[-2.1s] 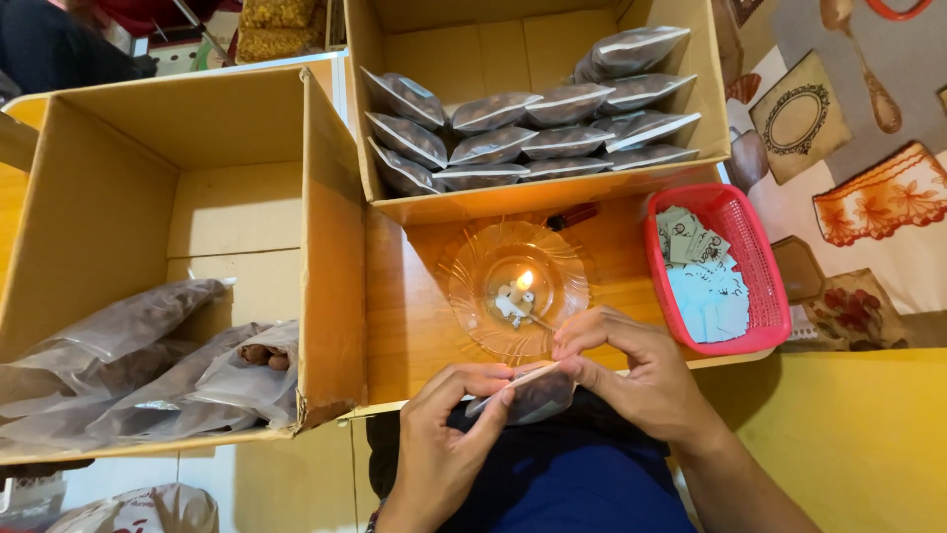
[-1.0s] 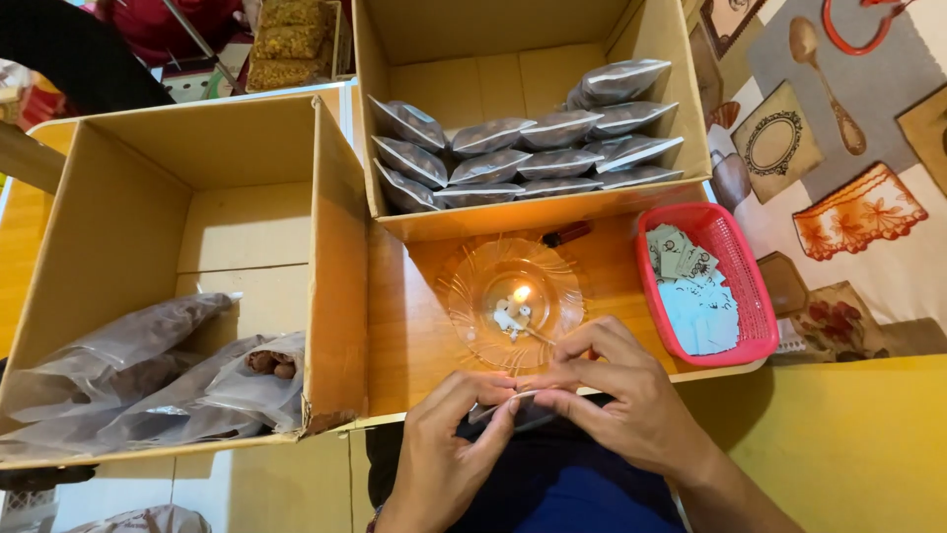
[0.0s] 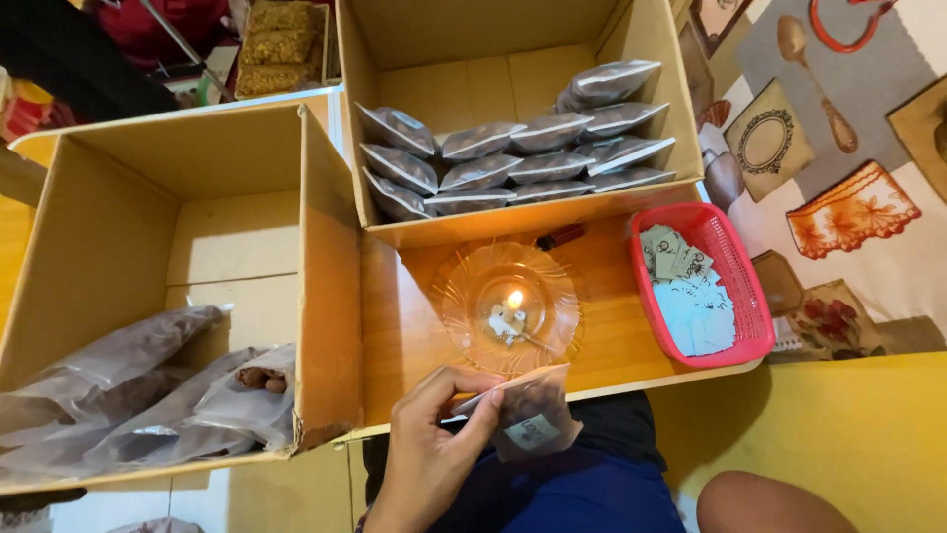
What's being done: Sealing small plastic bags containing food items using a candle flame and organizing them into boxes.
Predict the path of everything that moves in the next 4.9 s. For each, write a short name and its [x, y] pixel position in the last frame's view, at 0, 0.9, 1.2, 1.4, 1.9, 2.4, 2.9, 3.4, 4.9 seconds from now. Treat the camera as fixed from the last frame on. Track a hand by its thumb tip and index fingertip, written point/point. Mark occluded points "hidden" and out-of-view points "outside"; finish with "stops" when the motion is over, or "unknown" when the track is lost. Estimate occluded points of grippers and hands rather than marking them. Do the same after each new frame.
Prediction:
small clear snack bag with Queen label: [530, 413] [535, 417] [521, 407] [512, 391] [494, 381] [503, 376] [519, 373] [532, 375] [518, 376]
left hand: [497, 391]/[499, 393] [499, 366]/[497, 368] [476, 347]/[470, 362] [456, 342]/[458, 351] [445, 314]/[450, 317] [458, 309]/[462, 311] [479, 305]/[483, 305] [497, 306]/[500, 307] [493, 304]/[494, 303]
right hand: outside/[791, 524] [556, 356]/[555, 357] [556, 334]/[554, 339] [545, 318]/[544, 323] [533, 308]/[530, 315] [550, 305]/[545, 311] [568, 309]/[564, 314] [586, 315]/[581, 319] [583, 324]/[576, 328]

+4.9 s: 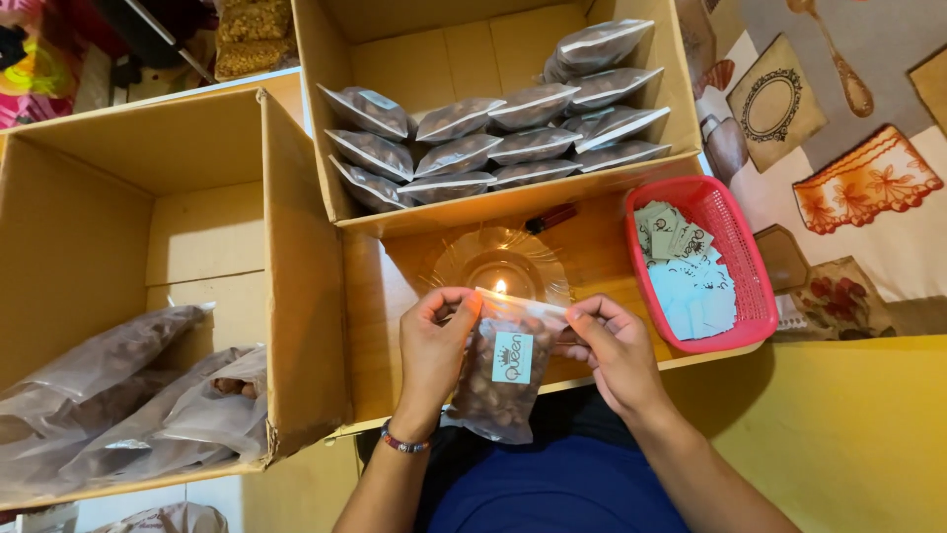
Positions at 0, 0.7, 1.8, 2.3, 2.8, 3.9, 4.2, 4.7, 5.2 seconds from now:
small clear snack bag with Queen label: [503, 370] [515, 384] [497, 416] [477, 430] [467, 426] [481, 419] [484, 427] [482, 414] [489, 410]
left hand: [475, 295]/[476, 295] [497, 309]/[499, 317] [475, 398]/[478, 393] [461, 408]/[465, 403] [451, 411]/[453, 409] [468, 417]/[469, 410] [479, 422]/[482, 417] [465, 412]/[459, 411] [446, 406]/[451, 398]
right hand: [571, 313]/[564, 317] [589, 334]/[581, 341] [510, 398]/[512, 385] [478, 403]/[484, 397] [459, 415]/[449, 365] [489, 414]/[496, 410] [487, 419]/[493, 412] [498, 408]/[510, 402] [533, 377]/[539, 379]

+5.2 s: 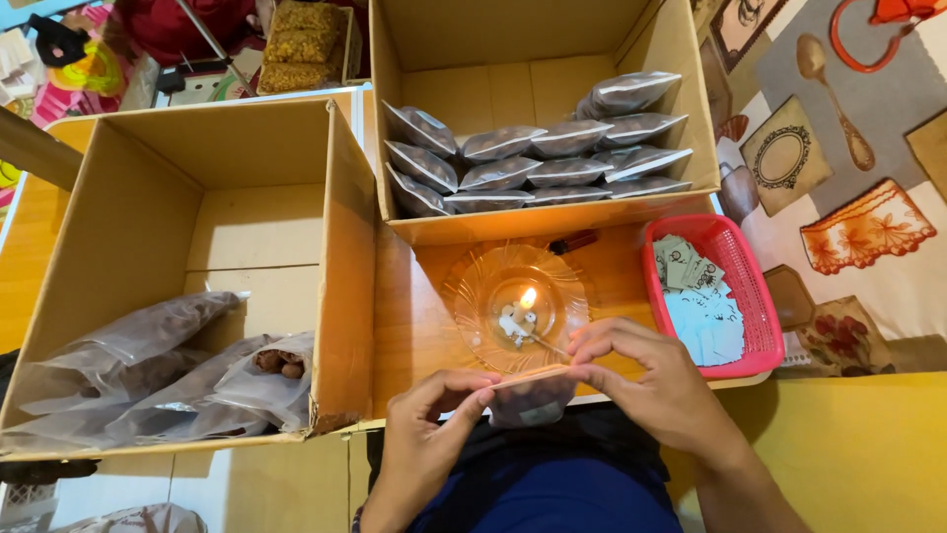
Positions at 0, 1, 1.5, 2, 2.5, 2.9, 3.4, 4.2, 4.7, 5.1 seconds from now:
small clear snack bag with Queen label: [530, 400] [552, 366] [559, 362] [565, 352] [556, 369] [554, 381] [571, 348] [563, 354] [551, 371] [555, 385]
left hand: [490, 393]/[494, 386] [497, 343]/[499, 356] [502, 346]/[502, 358] [506, 337]/[509, 349] [495, 361]/[495, 372] [493, 378]/[492, 390] [512, 336]/[512, 348] [502, 344]/[503, 354] [491, 366]/[492, 374] [496, 381]/[494, 384]
right hand: [574, 372]/[578, 375] [568, 302]/[563, 303] [558, 292]/[554, 299] [563, 284]/[560, 292] [549, 297]/[544, 305] [539, 310]/[541, 322] [571, 278]/[567, 291] [560, 285]/[554, 291] [548, 302]/[541, 308] [554, 317]/[556, 333]

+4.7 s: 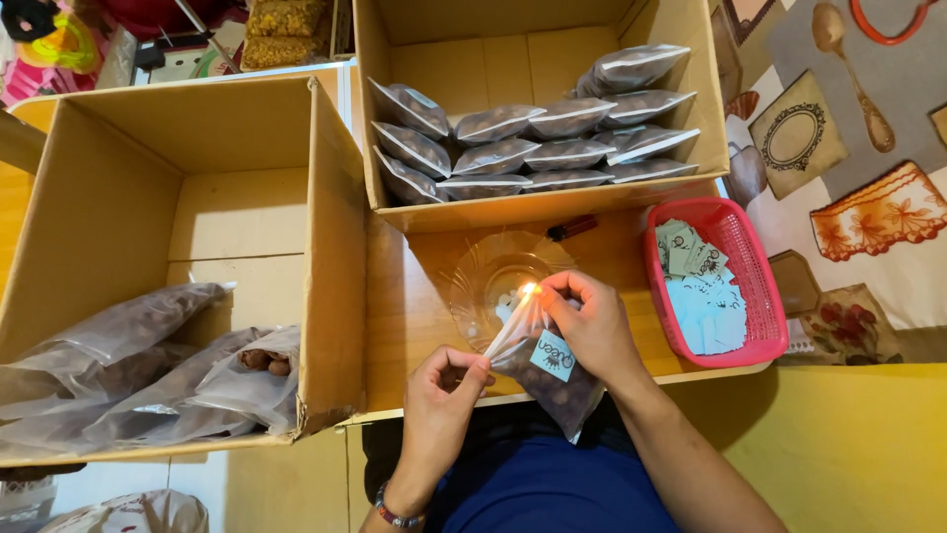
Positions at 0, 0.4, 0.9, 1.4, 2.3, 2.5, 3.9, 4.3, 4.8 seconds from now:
small clear snack bag with Queen label: [547, 366] [552, 381] [541, 381] [535, 392] [527, 400] [526, 398] [508, 400] [501, 379] [503, 352]
left hand: [485, 361]/[486, 369] [490, 378]/[489, 380] [502, 382]/[505, 378] [498, 390]/[502, 388] [507, 396]/[506, 393] [507, 396]/[506, 394] [484, 363]/[488, 364] [484, 316]/[485, 312] [503, 309]/[484, 288]
right hand: [544, 294]/[537, 300] [550, 310]/[553, 326] [581, 354]/[577, 329] [572, 377]/[568, 365] [540, 394]/[536, 374] [530, 404]/[524, 367] [542, 374]/[547, 379] [543, 337]/[541, 340] [545, 318]/[545, 325]

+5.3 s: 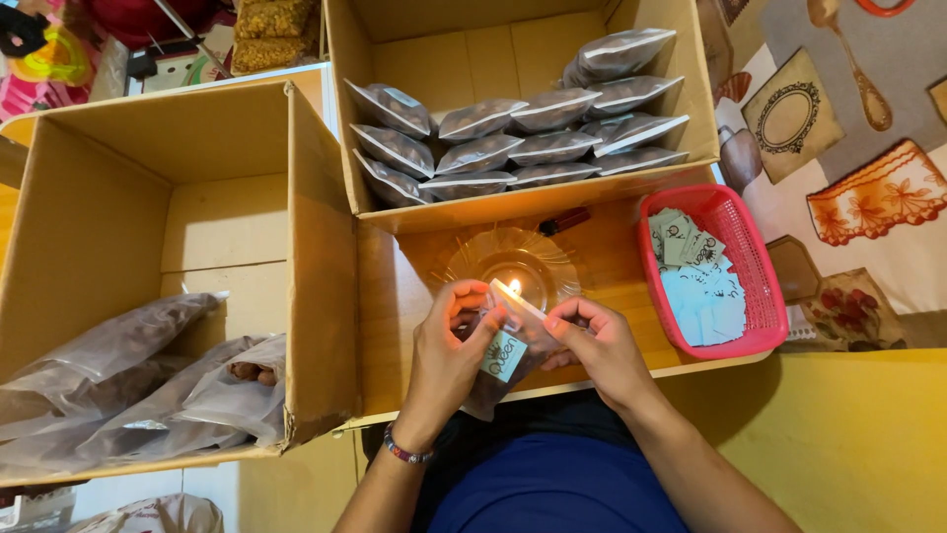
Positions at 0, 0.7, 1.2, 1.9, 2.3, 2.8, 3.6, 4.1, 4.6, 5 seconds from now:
small clear snack bag with Queen label: [500, 352] [513, 370] [493, 346] [510, 369] [514, 382] [518, 397] [506, 407] stops
left hand: [502, 309]/[484, 288] [518, 326]/[499, 304] [496, 302]/[477, 283] [519, 325]/[502, 303] [513, 359]/[501, 331] [508, 388]/[511, 389] [515, 404]/[503, 364] [500, 397]/[494, 383] [499, 400]/[501, 399] [498, 400]/[505, 381]
right hand: [546, 320]/[545, 325] [560, 342]/[558, 347] [536, 316]/[536, 321] [559, 342]/[558, 345] [537, 355]/[536, 337] [519, 395]/[519, 379] [519, 401]/[519, 394] [516, 403]/[519, 398] [516, 402]/[520, 397] [517, 399]/[523, 391]

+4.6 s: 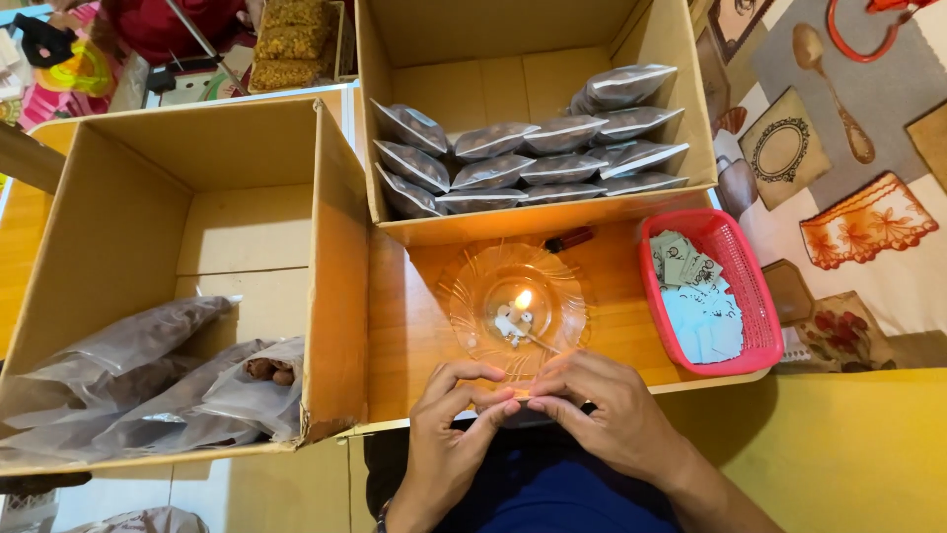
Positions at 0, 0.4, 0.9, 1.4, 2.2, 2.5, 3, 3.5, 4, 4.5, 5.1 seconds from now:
small clear snack bag with Queen label: [522, 410] [524, 405] [519, 406] [527, 401] [530, 371] [546, 364] [529, 373] [517, 375] [535, 369] [522, 376] [510, 396]
left hand: [514, 401]/[515, 400] [512, 401]/[519, 383] [491, 373]/[499, 366] [482, 350]/[484, 350] [480, 318]/[482, 320] [496, 314]/[498, 317] [472, 326]/[474, 328] [464, 332]/[465, 336] [483, 323]/[485, 325] [465, 333]/[467, 339] [449, 357]/[452, 369]
right hand: [530, 403]/[534, 398] [531, 400]/[537, 392] [552, 377]/[558, 374] [561, 336]/[560, 339] [569, 296]/[564, 300] [585, 290]/[580, 294] [560, 295]/[555, 299] [543, 296]/[538, 301] [565, 293]/[560, 296] [545, 301]/[541, 301] [534, 322]/[537, 332]

